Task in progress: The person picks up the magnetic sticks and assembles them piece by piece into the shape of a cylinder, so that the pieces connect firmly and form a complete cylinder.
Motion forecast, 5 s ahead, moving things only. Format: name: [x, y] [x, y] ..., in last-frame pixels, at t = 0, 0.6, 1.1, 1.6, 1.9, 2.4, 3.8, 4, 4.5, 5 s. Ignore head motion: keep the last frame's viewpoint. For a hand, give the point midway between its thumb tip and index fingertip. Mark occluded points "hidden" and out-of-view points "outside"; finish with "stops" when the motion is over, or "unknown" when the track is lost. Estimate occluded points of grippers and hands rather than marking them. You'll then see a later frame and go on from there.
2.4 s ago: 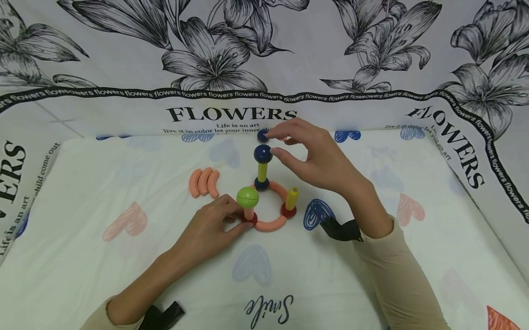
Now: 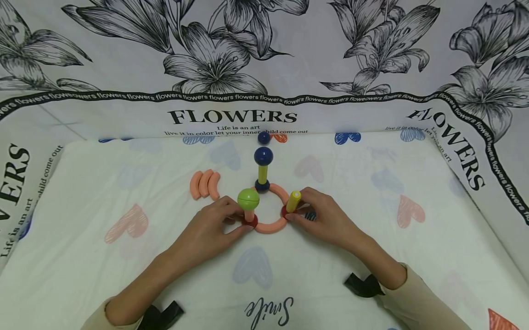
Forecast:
curved peach magnetic stick: [213, 186] [213, 186] [215, 182] [223, 186] [229, 187] [230, 177] [242, 169] stops
left hand: [244, 227] [212, 180] [210, 178] [221, 184] [225, 186] [226, 180] [236, 162] [237, 162] [239, 165] [236, 187]

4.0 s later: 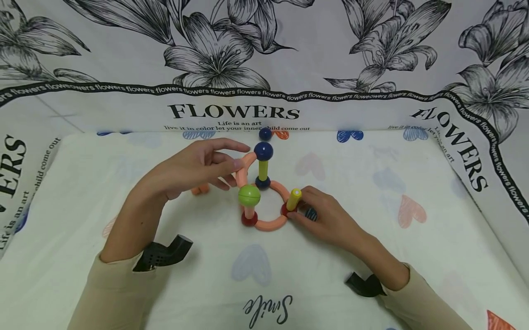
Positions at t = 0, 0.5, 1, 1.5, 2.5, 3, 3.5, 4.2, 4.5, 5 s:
magnetic ring frame with upright posts: [269, 203] [268, 203] [268, 204] [268, 204] [262, 207] [262, 209] [254, 206] stops
dark blue magnetic ball: [264, 151] [264, 151] [264, 151] [264, 151] [245, 162] [238, 169] [227, 173] stops
curved peach magnetic stick: [243, 166] [242, 169] [242, 168] [242, 168] [232, 187] [233, 197] [231, 202] stops
left hand: [238, 159] [240, 162] [236, 185] [253, 188] [239, 200] [232, 205] [213, 203] [219, 205] stops
right hand: [283, 215] [283, 215] [283, 215] [284, 216] [278, 207] [279, 205] [266, 193] [271, 175] [268, 128] [252, 137]

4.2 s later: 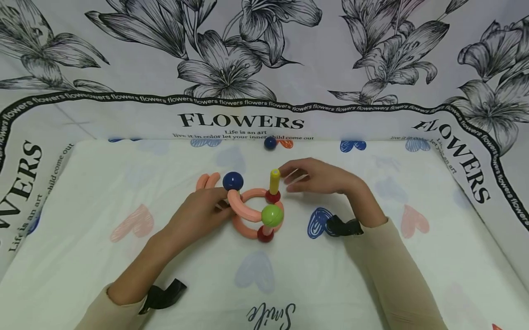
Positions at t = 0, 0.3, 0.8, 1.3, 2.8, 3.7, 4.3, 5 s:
dark blue magnetic ball: [270, 143] [270, 143] [269, 143] [274, 147] [278, 146] [280, 156] [275, 164] [274, 168]
right hand: [276, 182] [273, 137] [258, 145] [263, 149] [270, 150] [272, 163] [267, 170] [265, 173]

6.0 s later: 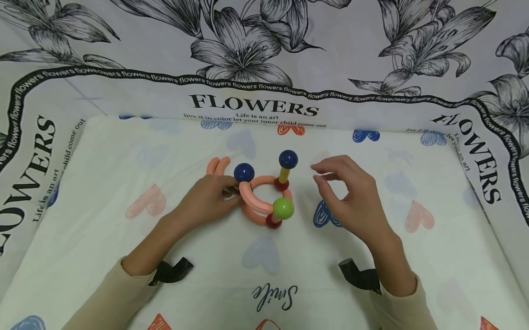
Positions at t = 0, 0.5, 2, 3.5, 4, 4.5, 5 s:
dark blue magnetic ball: [244, 172] [244, 172] [251, 185] stops
dark blue magnetic ball: [288, 159] [288, 159] [278, 150] stops
curved peach magnetic stick: [252, 201] [252, 201] [276, 204] [280, 202] stops
curved peach magnetic stick: [222, 166] [222, 166] [222, 166] [223, 167] [230, 168] [237, 174] [237, 166]
left hand: [237, 195] [236, 196] [244, 206] [217, 163] [226, 168] [233, 175] [234, 166]
right hand: [308, 177] [274, 219] [283, 208] stops

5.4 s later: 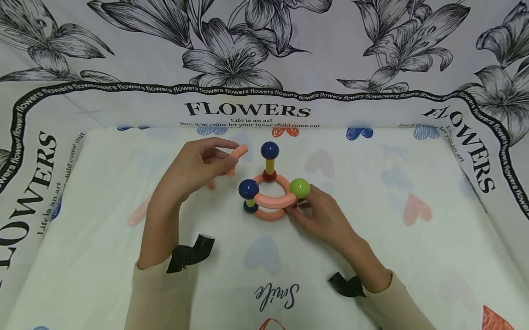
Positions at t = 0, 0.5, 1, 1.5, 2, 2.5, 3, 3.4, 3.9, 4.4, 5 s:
dark blue magnetic ball: [249, 189] [249, 189] [249, 189] [249, 189] [249, 189] [249, 189] [248, 189] [254, 195] [259, 203] [258, 203] [269, 204]
dark blue magnetic ball: [269, 150] [269, 150] [269, 150] [269, 150] [269, 150] [269, 150] [269, 149] [265, 151] [258, 156] [256, 156] [253, 159]
curved peach magnetic stick: [275, 202] [275, 202] [275, 202] [275, 202] [275, 202] [275, 202] [275, 201] [283, 201] [291, 202] [289, 201] [297, 194]
curved peach magnetic stick: [235, 158] [239, 158] [245, 160] [247, 160] [248, 160] [246, 160] [246, 161] [246, 168] [246, 180] [244, 180] [247, 185]
left hand: [232, 153] [235, 152] [241, 156] [242, 153] [243, 156] [258, 174] [258, 172] [257, 179] [253, 186] [257, 182] [252, 182]
right hand: [280, 204] [280, 204] [280, 204] [280, 204] [281, 203] [281, 203] [282, 202] [287, 198] [292, 208] [275, 219] [279, 214]

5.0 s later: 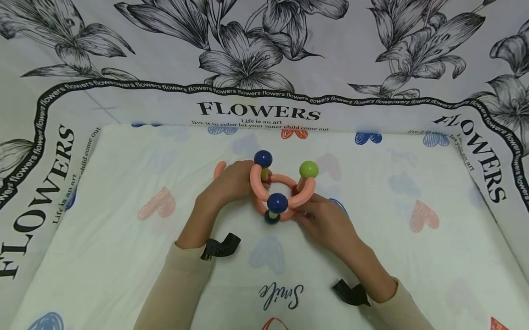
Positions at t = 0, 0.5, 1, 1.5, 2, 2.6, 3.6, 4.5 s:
magnetic ring frame with upright posts: [278, 195] [278, 195] [278, 195] [279, 190] [281, 188] stops
dark blue magnetic ball: [277, 204] [284, 204] [285, 204] [298, 196] [310, 186] [316, 180] stops
dark blue magnetic ball: [263, 159] [259, 164] [259, 165] [258, 169] [261, 179] [268, 183] stops
curved peach magnetic stick: [305, 195] [309, 191] [309, 190] [313, 174] [311, 159] stops
curved peach magnetic stick: [256, 184] [260, 190] [259, 191] [269, 193] [286, 195] [294, 194] stops
curved peach magnetic stick: [219, 171] [219, 171] [219, 171] [219, 171] [219, 171] [219, 171] [234, 174] [276, 149]
left hand: [261, 182] [254, 183] [259, 184] [248, 188] [252, 200] [222, 166] [221, 172] [252, 146]
right hand: [286, 214] [285, 215] [271, 223] [279, 215] [289, 202] [296, 197] stops

